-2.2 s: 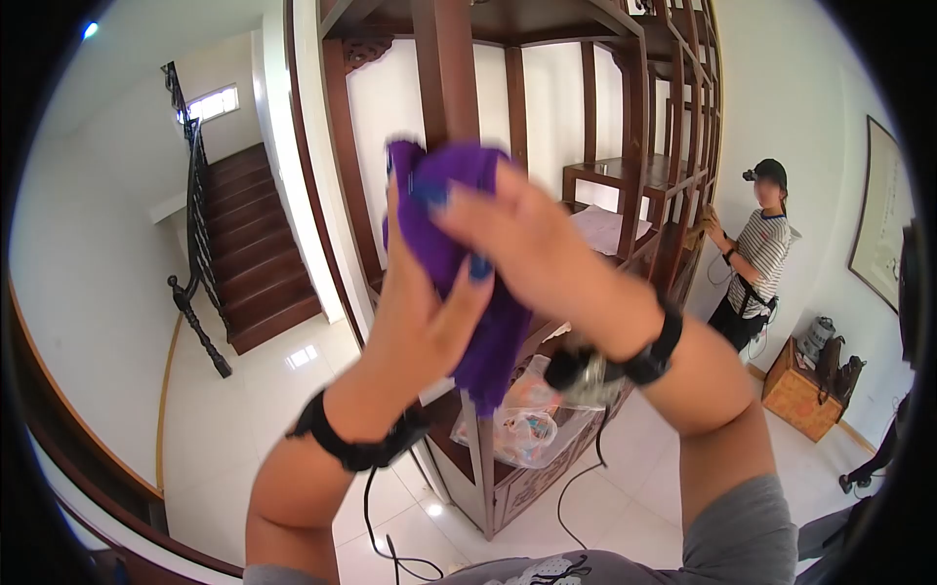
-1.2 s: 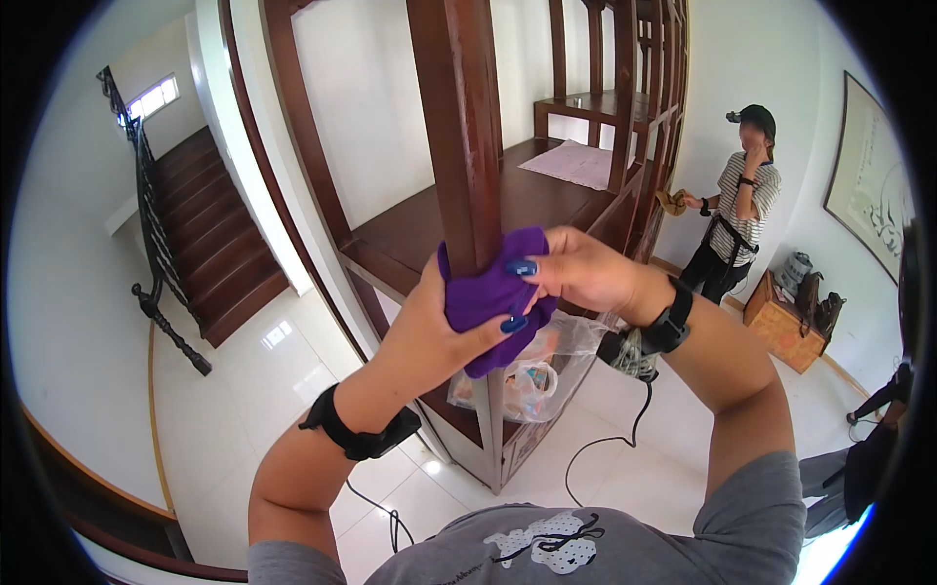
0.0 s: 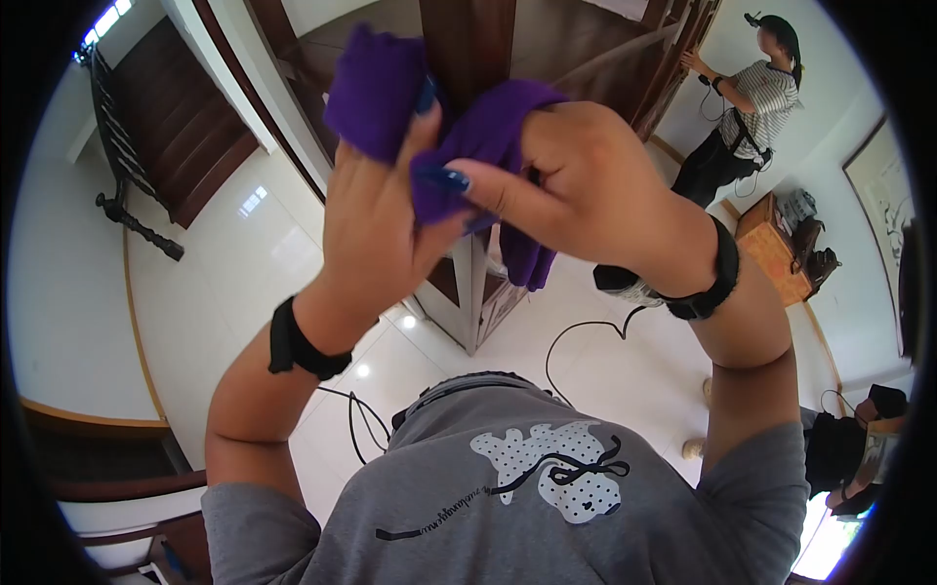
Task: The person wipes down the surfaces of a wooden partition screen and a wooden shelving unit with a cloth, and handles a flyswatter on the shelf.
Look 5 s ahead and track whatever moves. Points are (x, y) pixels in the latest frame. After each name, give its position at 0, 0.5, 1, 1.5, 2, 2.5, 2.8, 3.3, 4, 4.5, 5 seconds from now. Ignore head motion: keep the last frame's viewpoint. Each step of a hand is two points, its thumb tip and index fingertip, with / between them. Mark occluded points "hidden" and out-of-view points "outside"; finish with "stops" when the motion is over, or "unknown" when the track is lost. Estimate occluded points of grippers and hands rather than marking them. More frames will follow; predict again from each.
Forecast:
purple cloth: (461, 146) (455, 228) (431, 300) (363, 413) (285, 577) outside outside hidden outside outside outside
left hand: (465, 204)/(427, 104) (495, 278)/(451, 192) (470, 350)/(428, 283) (426, 432)/(353, 396) (319, 577)/(265, 565) outside outside unknown
right hand: (459, 191)/(508, 175) (451, 257)/(461, 253) (440, 327)/(435, 320) (384, 433)/(382, 426) outside outside outside unknown

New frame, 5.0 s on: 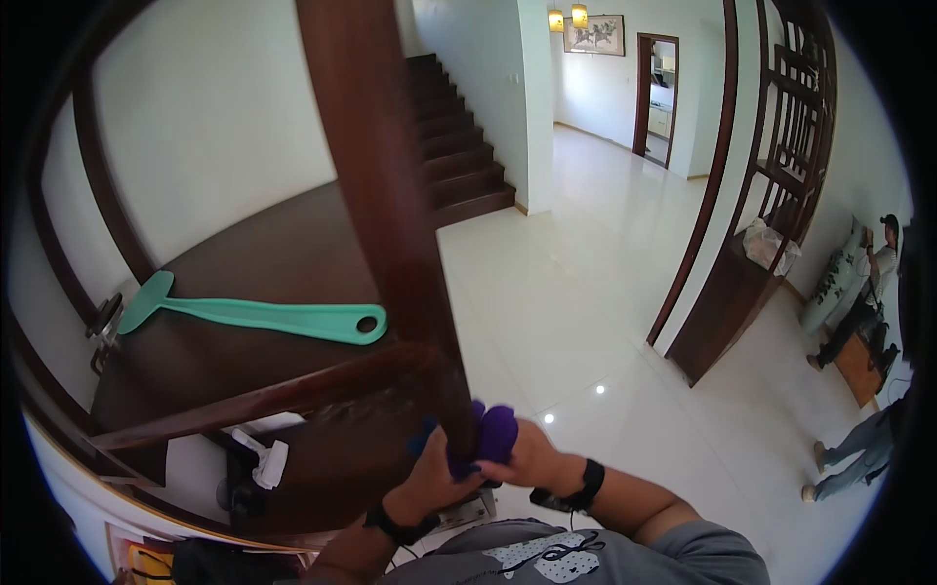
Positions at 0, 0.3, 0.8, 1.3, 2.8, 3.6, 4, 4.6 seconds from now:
purple cloth: (486, 439) (495, 384) (468, 434) (475, 449) (451, 454) (425, 476) (405, 461) (340, 451)
left hand: (489, 468)/(474, 418) (474, 446)/(461, 387) (475, 454)/(466, 417) (478, 484)/(474, 452) (457, 489)/(454, 460) (434, 496)/(436, 477) (415, 480)/(409, 445) (379, 470)/(376, 440)
right hand: (475, 465)/(473, 435) (446, 444)/(451, 377) (441, 423)/(449, 380) (464, 475)/(492, 450) (444, 476)/(442, 450) (455, 489)/(457, 471) (458, 461)/(443, 444) (554, 439)/(508, 430)

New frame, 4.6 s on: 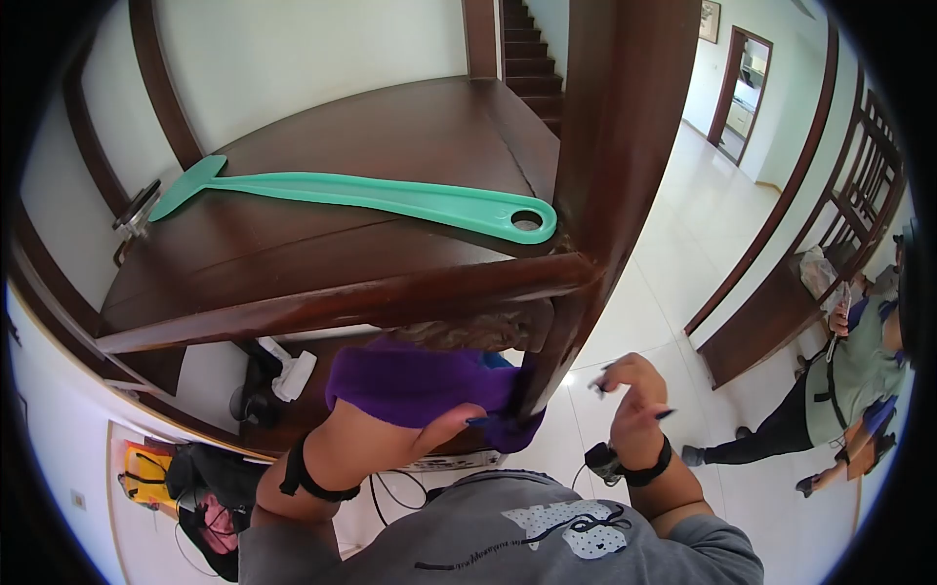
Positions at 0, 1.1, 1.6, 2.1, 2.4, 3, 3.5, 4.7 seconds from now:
purple cloth: (432, 389) (482, 381) (415, 377) (473, 362) (422, 366) (362, 364) (381, 423) (399, 427)
left hand: (478, 418)/(481, 381) (557, 434)/(569, 392) (437, 427)/(449, 373) (493, 481)/(502, 384) (367, 466)/(420, 371) (324, 363)/(355, 389) (365, 415)/(380, 439) (375, 421)/(391, 450)
right hand: (663, 407)/(604, 389) (505, 456)/(480, 429) (495, 455)/(467, 403) (509, 476)/(523, 370) (435, 461)/(467, 394) (377, 399)/(391, 398) (378, 410)/(403, 415) (392, 416)/(403, 429)

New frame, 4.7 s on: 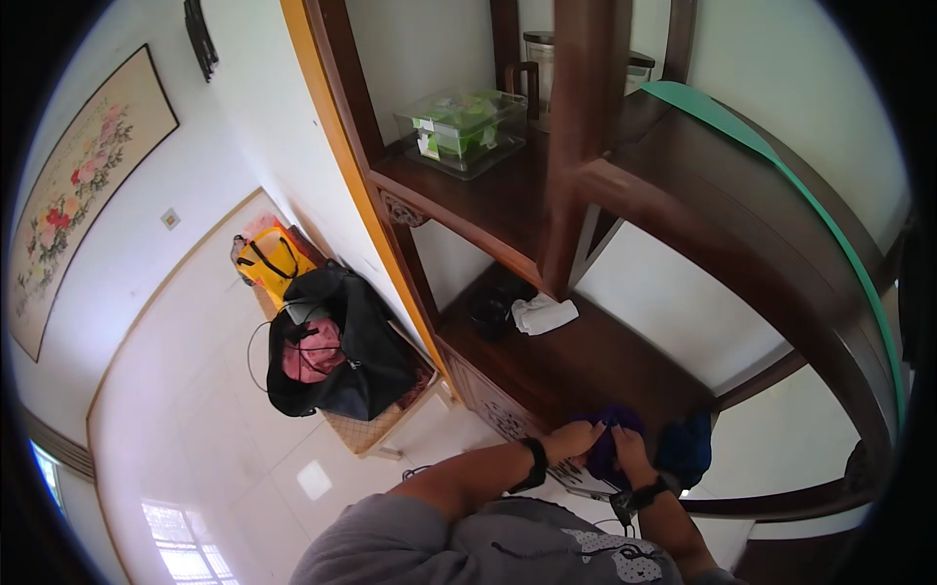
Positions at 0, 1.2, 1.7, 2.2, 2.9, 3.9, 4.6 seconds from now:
purple cloth: (612, 439) (527, 394) (577, 435) (623, 467) (772, 437) (622, 242) (530, 239)
left hand: (603, 421)/(589, 452) (517, 399)/(484, 401) (568, 439)/(527, 437) (620, 476)/(573, 472) (645, 491)/(715, 473) (601, 450)/(635, 399) (520, 339)/(537, 265)
right hand: (613, 426)/(606, 440) (531, 396)/(527, 415) (580, 435)/(570, 451) (629, 468)/(623, 487) (757, 516)/(772, 478) (590, 281)/(590, 230) (494, 309)/(494, 280)

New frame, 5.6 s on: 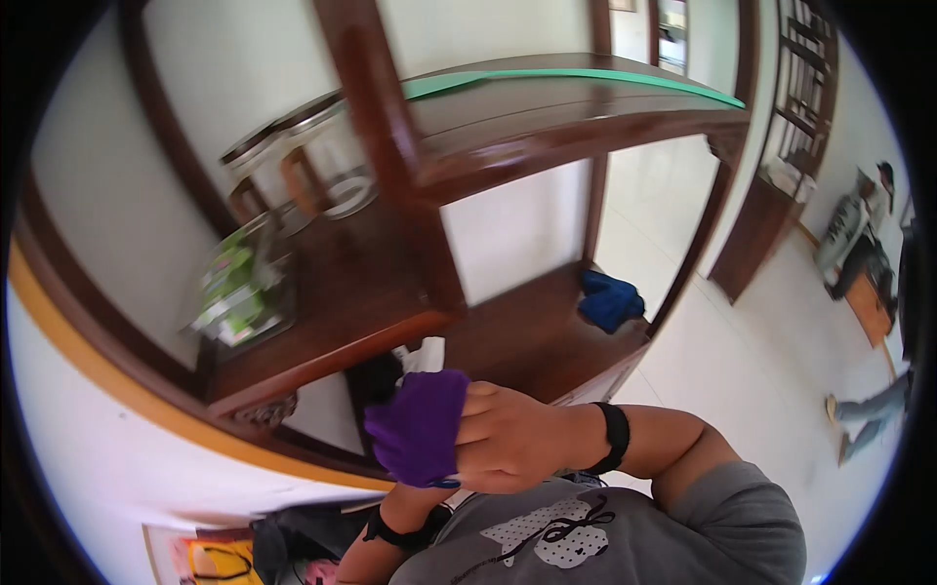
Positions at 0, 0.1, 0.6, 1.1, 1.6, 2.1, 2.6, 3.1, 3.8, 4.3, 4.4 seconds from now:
purple cloth: (419, 427) (471, 407) (646, 347) (720, 262) (723, 258) (729, 239) (686, 242) (652, 262) (717, 225) (716, 193) (702, 205)
left hand: (490, 447)/(476, 399) (504, 444)/(503, 399) (633, 348)/(635, 342) (707, 235)/(710, 238) (704, 237)/(697, 229) (718, 228)/(714, 216) (726, 243)/(699, 217) (706, 269)/(692, 243) (720, 249)/(695, 229) (721, 204)/(699, 178) (718, 215)/(704, 193)
right hand: (463, 477)/(441, 468) (517, 445)/(498, 436) (688, 381)/(699, 382) unknown

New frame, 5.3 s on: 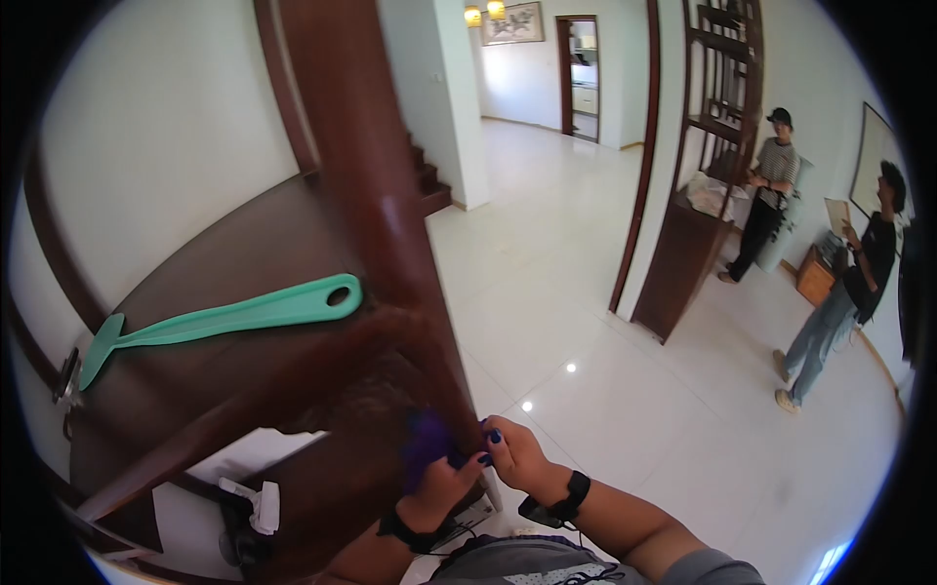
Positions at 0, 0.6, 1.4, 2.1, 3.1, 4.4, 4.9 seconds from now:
purple cloth: (433, 446) (387, 517) (321, 549) (347, 565) hidden hidden hidden
left hand: (487, 455)/(476, 446) (402, 552)/(407, 501) (345, 561)/(339, 580) (361, 570)/(362, 575) unknown
right hand: (489, 433)/(483, 438) (410, 514)/(410, 520) (317, 540)/(331, 540) (349, 548)/(362, 546) outside/(147, 580) unknown

